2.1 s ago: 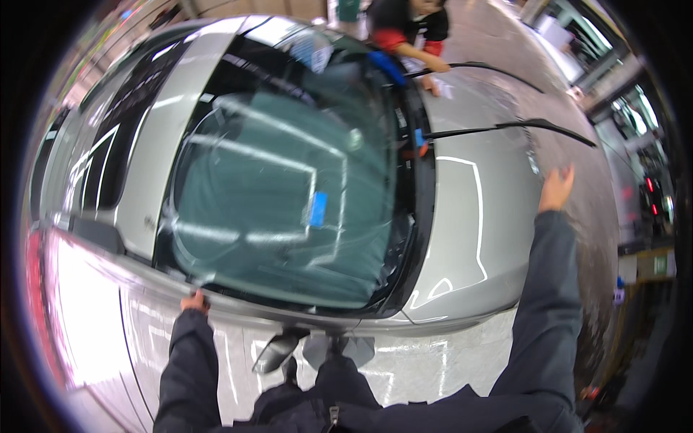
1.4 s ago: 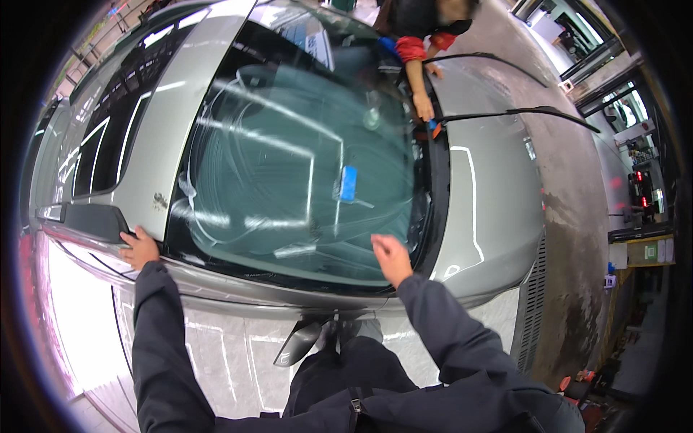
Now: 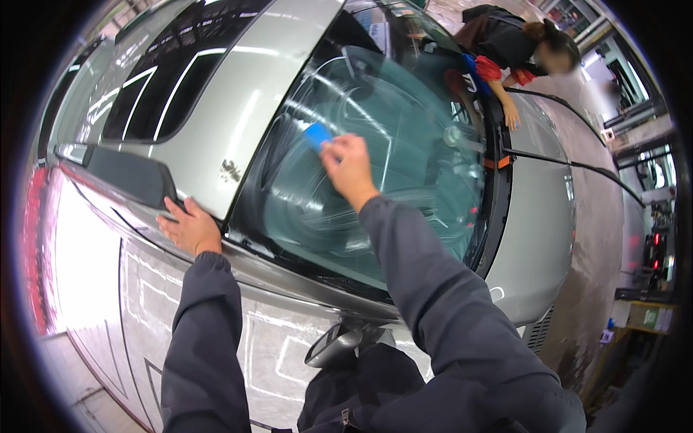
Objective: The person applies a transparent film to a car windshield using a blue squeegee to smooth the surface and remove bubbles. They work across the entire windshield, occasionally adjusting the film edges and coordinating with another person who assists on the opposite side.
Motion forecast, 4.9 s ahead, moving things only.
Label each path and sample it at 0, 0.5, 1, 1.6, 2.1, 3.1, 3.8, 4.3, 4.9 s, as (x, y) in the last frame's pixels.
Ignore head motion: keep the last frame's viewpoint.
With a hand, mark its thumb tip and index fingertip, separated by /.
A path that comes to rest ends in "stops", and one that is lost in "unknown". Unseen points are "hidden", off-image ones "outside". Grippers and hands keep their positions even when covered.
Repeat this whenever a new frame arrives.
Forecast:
blue squeegee block: (321, 137) (362, 70) (464, 130) (486, 160) (475, 235) (488, 167) (445, 291) (455, 277) (326, 234)
left hand: (187, 199)/(164, 198) (179, 205)/(157, 205) (167, 212)/(150, 210) (134, 211)/(122, 211) (126, 207)/(116, 207) (110, 206)/(105, 206) (123, 194)/(113, 195) (138, 186)/(122, 190) (170, 183)/(150, 186)
right hand: (327, 154)/(329, 148) (360, 79)/(364, 79) (457, 126)/(458, 132) (482, 161)/(484, 162) (479, 242)/(480, 238) (488, 176)/(491, 173) (446, 296)/(449, 294) (450, 279)/(455, 280) (318, 252)/(321, 250)

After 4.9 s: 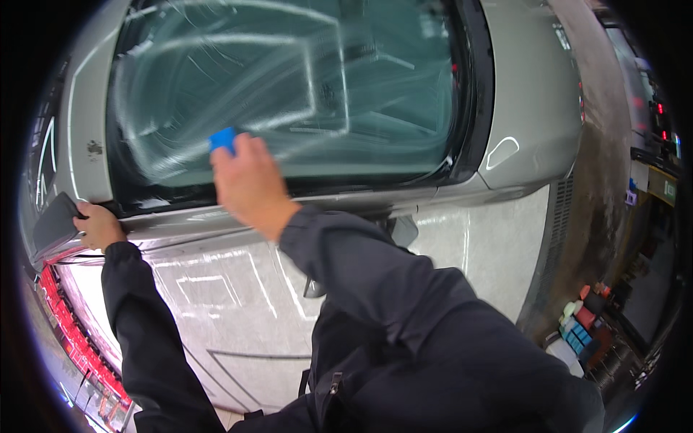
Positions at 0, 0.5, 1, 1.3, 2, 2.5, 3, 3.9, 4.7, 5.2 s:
blue squeegee block: (224, 142) (381, 121) (255, 33) (408, 61) outside outside outside (456, 19) (455, 118) (444, 74)
left hand: (81, 202)/(75, 217) (84, 204)/(77, 221) (83, 208)/(78, 225) (79, 214)/(76, 229) (91, 220)/(83, 231) (89, 237)/(85, 244) (78, 256)/(75, 262) (71, 259)/(69, 263) (71, 249)/(71, 255) (69, 244)/(75, 242)
right hand: (225, 168)/(227, 164) (375, 130)/(384, 135) (261, 50)/(269, 47) (404, 71)/(408, 79) outside outside outside (462, 24)/(464, 23) (460, 126)/(463, 122) (451, 85)/(454, 83)

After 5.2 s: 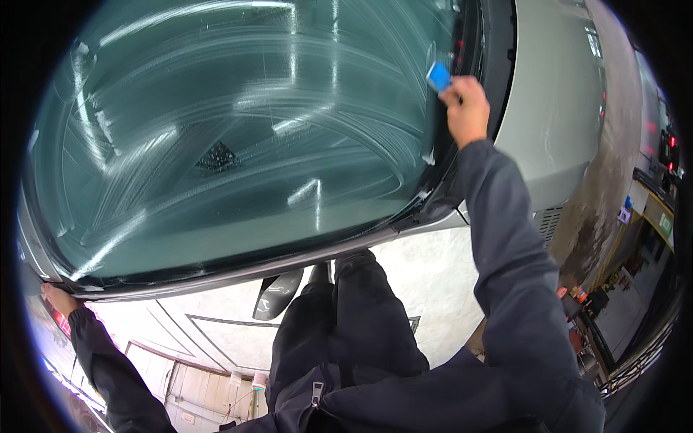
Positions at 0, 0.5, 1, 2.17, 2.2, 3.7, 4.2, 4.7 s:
blue squeegee block: (440, 78) (383, 204) outside (402, 8) outside hidden (339, 63) (321, 30)
left hand: (45, 283)/(50, 274) (45, 275)/(47, 267) (54, 291)/(51, 290) (52, 301)/(56, 294) (52, 301)/(55, 293) (53, 296)/(52, 294) (50, 289)/(49, 287) (52, 290)/(50, 289)
right hand: (446, 95)/(451, 94) (396, 209)/(397, 211) outside (414, 45)/(417, 38) (416, 12)/(421, 6) unknown

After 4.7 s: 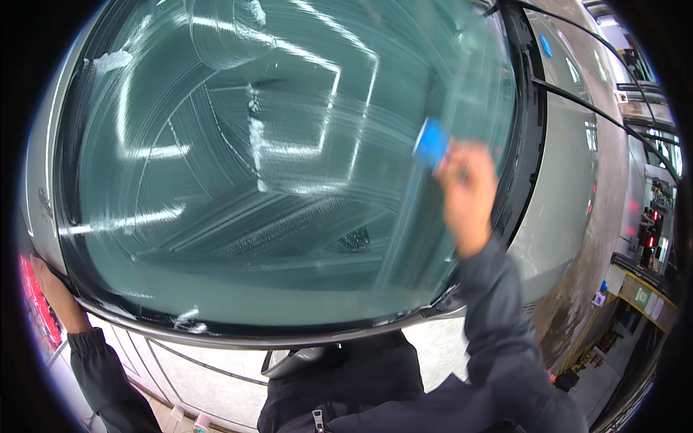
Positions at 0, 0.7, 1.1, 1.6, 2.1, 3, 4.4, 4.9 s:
blue squeegee block: (433, 144) (384, 155) (373, 184) outside (290, 334) outside outside (103, 274)
left hand: (37, 260)/(33, 254) (38, 259)/(35, 251) (37, 259)/(37, 252) (38, 264)/(38, 256) (43, 251)/(39, 244) (46, 261)/(41, 255) (52, 249)/(42, 248) (55, 234)/(45, 236)
right hand: (444, 166)/(448, 162) (405, 184)/(409, 178) (394, 204)/(395, 202) outside (310, 343)/(304, 342) outside outside (121, 279)/(118, 289)

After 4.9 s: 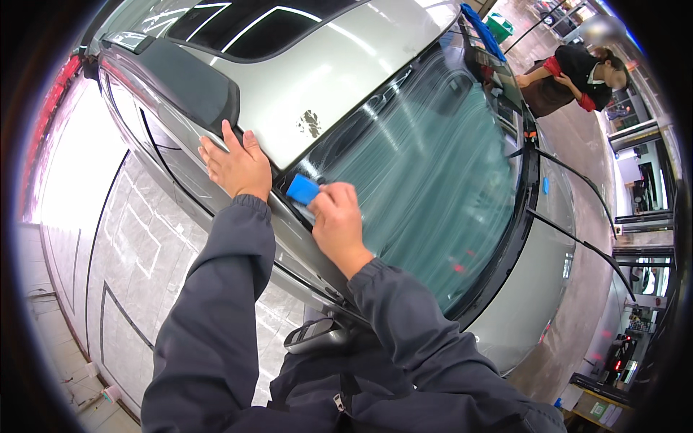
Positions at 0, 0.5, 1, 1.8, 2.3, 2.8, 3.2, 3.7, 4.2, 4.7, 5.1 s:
blue squeegee block: (304, 191) (433, 64) (430, 60) (411, 100) (478, 88) (510, 197) (504, 231) (426, 55) (505, 209) (497, 218) (406, 81)
left hand: (249, 133)/(223, 122) (242, 141)/(218, 128) (242, 140)/(215, 128) (235, 140)/(211, 129) (213, 142)/(195, 132) (154, 131)/(145, 121) (171, 140)/(160, 127) (208, 116)/(190, 111) (175, 106)/(161, 102) (190, 114)/(176, 107) (223, 119)/(203, 110)
right hand: (319, 203)/(318, 205) (435, 73)/(436, 74) (434, 69)/(436, 71) (404, 106)/(410, 112) (474, 88)/(479, 92) (511, 194)/(513, 198) (503, 227)/(506, 232) (423, 62)/(428, 63) (504, 208)/(503, 213) (495, 218)/(493, 223) (394, 87)/(398, 91)

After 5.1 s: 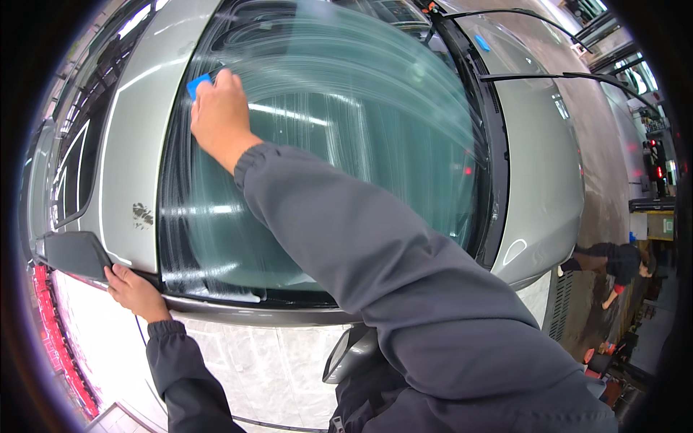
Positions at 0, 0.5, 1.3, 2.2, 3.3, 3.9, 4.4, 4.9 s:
blue squeegee block: (201, 88) (448, 136) (186, 186) (454, 232) (464, 265) (190, 263) (232, 44) (299, 1)
left hand: (115, 267)/(106, 267) (101, 266)/(96, 268) (117, 254)/(106, 260) (103, 254)/(97, 258) (104, 250)/(96, 258) (127, 257)/(113, 264) (130, 271)/(115, 275) unknown
right hand: (196, 104)/(204, 103) (445, 139)/(449, 146) (189, 206)/(194, 205) (451, 232)/(453, 240) (461, 262)/(463, 269) (210, 280)/(208, 278) (243, 46)/(245, 47) (303, 3)/(311, 3)

